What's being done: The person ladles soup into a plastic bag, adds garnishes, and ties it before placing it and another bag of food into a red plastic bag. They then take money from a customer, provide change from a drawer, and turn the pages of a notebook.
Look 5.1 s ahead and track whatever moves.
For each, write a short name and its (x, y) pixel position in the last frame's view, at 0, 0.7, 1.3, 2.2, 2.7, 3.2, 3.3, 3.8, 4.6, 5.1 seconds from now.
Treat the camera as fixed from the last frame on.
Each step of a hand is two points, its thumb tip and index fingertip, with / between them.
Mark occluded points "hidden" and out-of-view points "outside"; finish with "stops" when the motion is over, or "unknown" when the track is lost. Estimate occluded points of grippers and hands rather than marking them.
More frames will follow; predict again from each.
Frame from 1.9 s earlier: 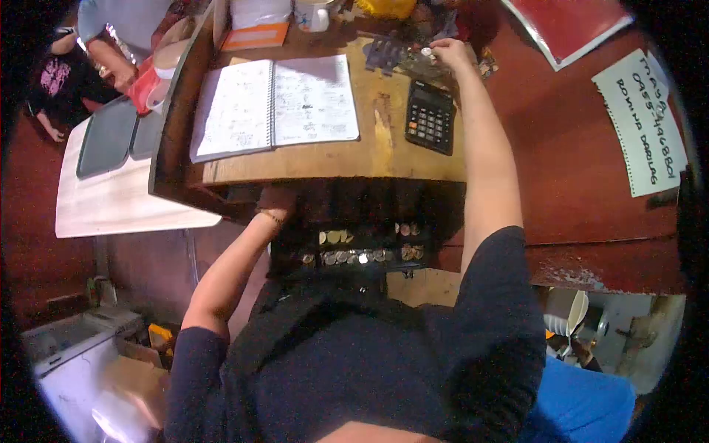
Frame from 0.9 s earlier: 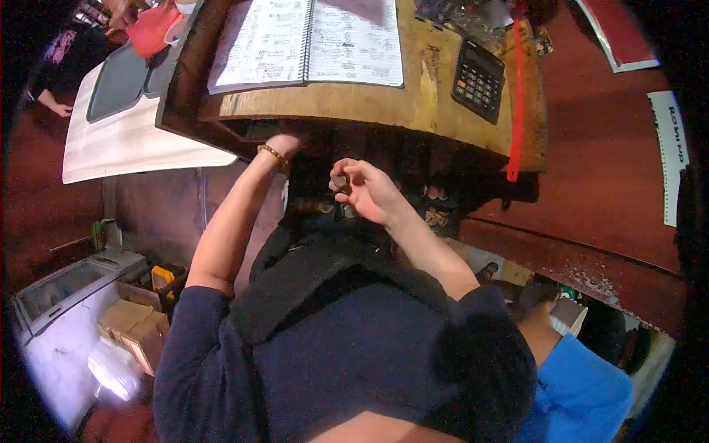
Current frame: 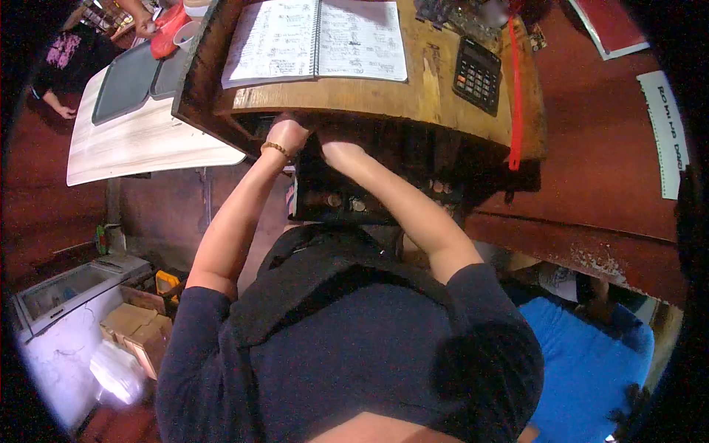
black cash drawer: (377, 186) (377, 186) (377, 186) (379, 187) (372, 191) (373, 197) (375, 192) (409, 180) hidden hidden
left hand: (314, 127)/(303, 126) (299, 144)/(331, 148) (297, 145)/(331, 145) (160, 156)/(168, 151) outside/(128, 0) outside outside (179, 106)/(185, 107) (338, 119)/(337, 111) (347, 136)/(349, 122)
right hand: (319, 135)/(317, 127) (347, 149)/(342, 142) (334, 162)/(331, 145) (388, 239)/(394, 237) (377, 232)/(389, 238) (372, 232)/(383, 237) (372, 228)/(382, 234) (593, 251)/(593, 249) (659, 304)/(664, 290) (584, 315)/(590, 306)

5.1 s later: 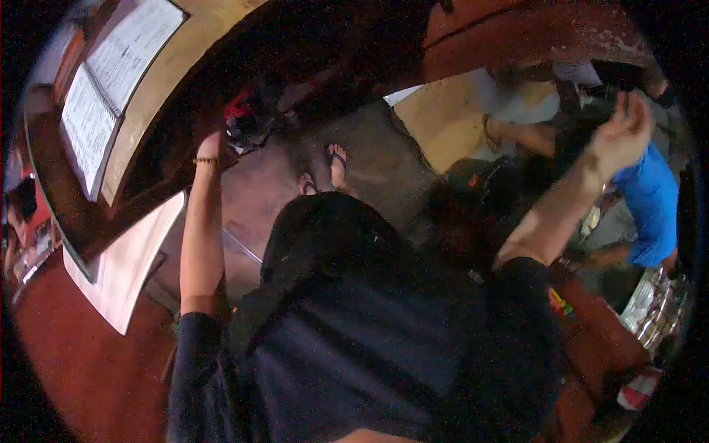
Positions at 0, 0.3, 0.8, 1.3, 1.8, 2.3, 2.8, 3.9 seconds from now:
purple banknote: hidden hidden hidden hidden hidden (360, 99) (233, 144) (287, 91)
left hand: (216, 100)/(209, 87) (236, 136)/(228, 120) (213, 115)/(180, 112) (254, 122)/(233, 116) (262, 132)/(221, 114) (319, 201)/(280, 166) (209, 131)/(211, 136) (283, 85)/(267, 91)
right hand: (637, 114)/(636, 98) (383, 192)/(388, 186) (335, 157)/(334, 148) (345, 124)/(345, 116) (381, 156)/(379, 149) (400, 139)/(402, 122) (242, 102)/(246, 90) unknown

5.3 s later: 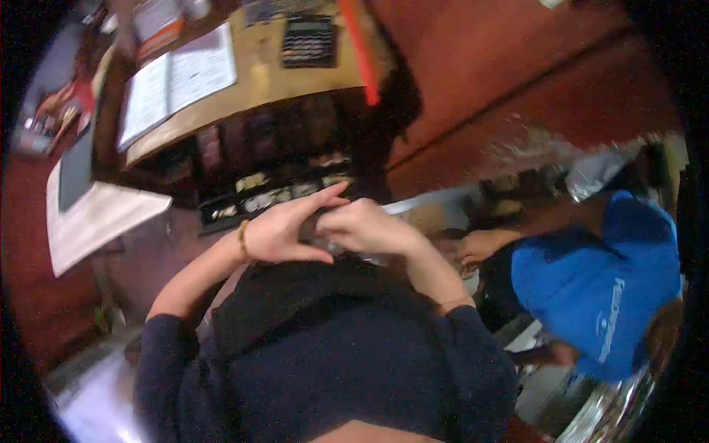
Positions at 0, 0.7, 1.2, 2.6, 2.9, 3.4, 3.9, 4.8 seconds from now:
small clear plastic bag: (327, 233) (151, 247) (102, 261) (82, 183) (73, 183) (77, 171) (79, 185) (77, 183)
pitcher with teal lid: hidden (122, 115) (122, 115) (122, 115) (122, 115) (122, 115) (122, 112) (61, 174)
left hand: (331, 248)/(343, 196) (123, 243)/(129, 239) (92, 239)/(95, 244) (73, 167)/(72, 172) (75, 170)/(76, 171) (66, 175)/(67, 169) (74, 196)/(75, 172) (76, 180)/(76, 156)
right hand: (334, 236)/(322, 229) (149, 212)/(146, 205) (91, 251)/(97, 243) (91, 191)/(95, 185) (71, 185)/(69, 169) (88, 171)/(88, 169) (128, 124)/(137, 122) (55, 146)/(71, 154)

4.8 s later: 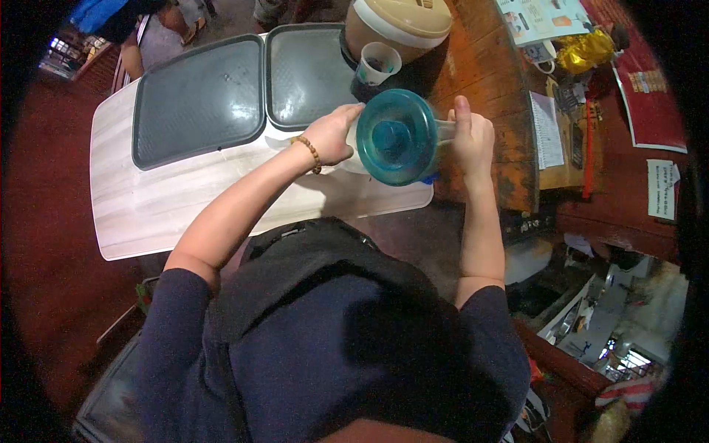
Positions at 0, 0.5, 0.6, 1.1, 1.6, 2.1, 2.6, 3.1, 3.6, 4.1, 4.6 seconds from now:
small clear plastic bag: (352, 150) (354, 139) (354, 139) (359, 131) (357, 128) (354, 127) (353, 125) (354, 132) (370, 119) (398, 121) (411, 107)
pitcher with teal lid: (398, 137) (400, 127) (403, 123) (405, 120) (400, 114) (394, 107) (393, 107) (405, 125) (451, 95) (437, 83) (437, 83)
left hand: (345, 142)/(361, 101) (357, 131)/(370, 90) (356, 130)/(370, 90) (351, 132)/(365, 93) (350, 132)/(365, 93) (346, 131)/(359, 94) (346, 133)/(358, 95) (351, 127)/(361, 87) (350, 117)/(363, 82) (375, 120)/(386, 83) (434, 153)/(439, 82)
right hand: (457, 96)/(452, 126) (452, 82)/(456, 114) (454, 79)/(458, 112) (456, 69)/(465, 106) (440, 59)/(458, 97) (429, 51)/(451, 88) (425, 51)/(448, 87) (470, 103)/(446, 119) (473, 125)/(462, 120) (426, 119)/(427, 119) (410, 135)/(409, 123)

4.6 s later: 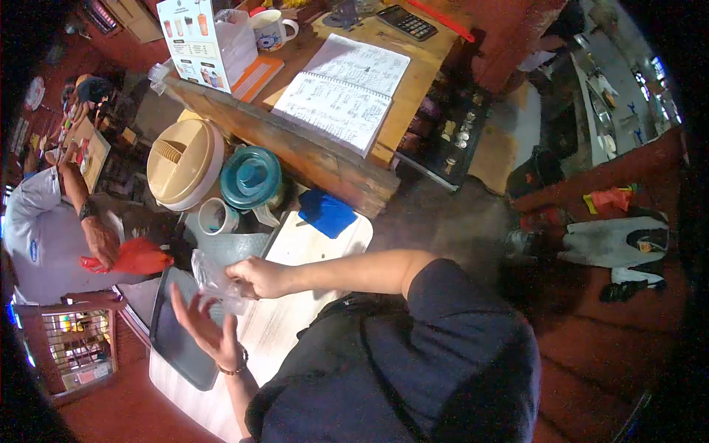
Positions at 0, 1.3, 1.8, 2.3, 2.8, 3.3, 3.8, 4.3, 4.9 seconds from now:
small clear plastic bag: (219, 282) (245, 324) (235, 304) (237, 309) (233, 316) (185, 310) (142, 250) hidden hidden
left hand: (245, 306)/(192, 281) (241, 331)/(249, 325) (207, 303)/(209, 293) (236, 321)/(238, 313) (217, 333)/(228, 311) (163, 349)/(168, 317) (215, 344)/(214, 332) (262, 318)/(261, 307) (482, 216)/(477, 213)
right hand: (240, 294)/(232, 289) (243, 344)/(238, 318) (204, 292)/(202, 284) (215, 301)/(213, 293) (236, 316)/(231, 305) (190, 295)/(179, 288) (143, 247)/(138, 247) (229, 322)/(224, 320) (488, 137)/(489, 135)

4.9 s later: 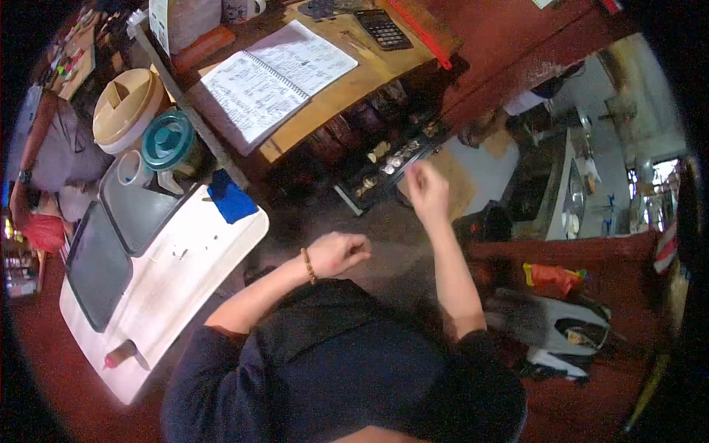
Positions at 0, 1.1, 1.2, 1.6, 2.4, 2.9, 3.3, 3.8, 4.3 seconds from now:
open spiral notebook: (279, 80) (291, 75) (304, 73) (309, 69) (285, 72) (276, 76) (283, 72) stops
left hand: (365, 252)/(362, 247) (353, 115)/(319, 87) (367, 114)/(335, 85) (367, 113)/(346, 78) (338, 112)/(299, 87) unknown
right hand: (406, 168)/(408, 166) (223, 89)/(212, 70) (243, 77)/(232, 54) (319, 55)/(314, 37) (345, 52)/(355, 32) (344, 57)/(347, 40) (347, 57)/(349, 39) (360, 49)/(362, 36) (422, 170)/(424, 169)

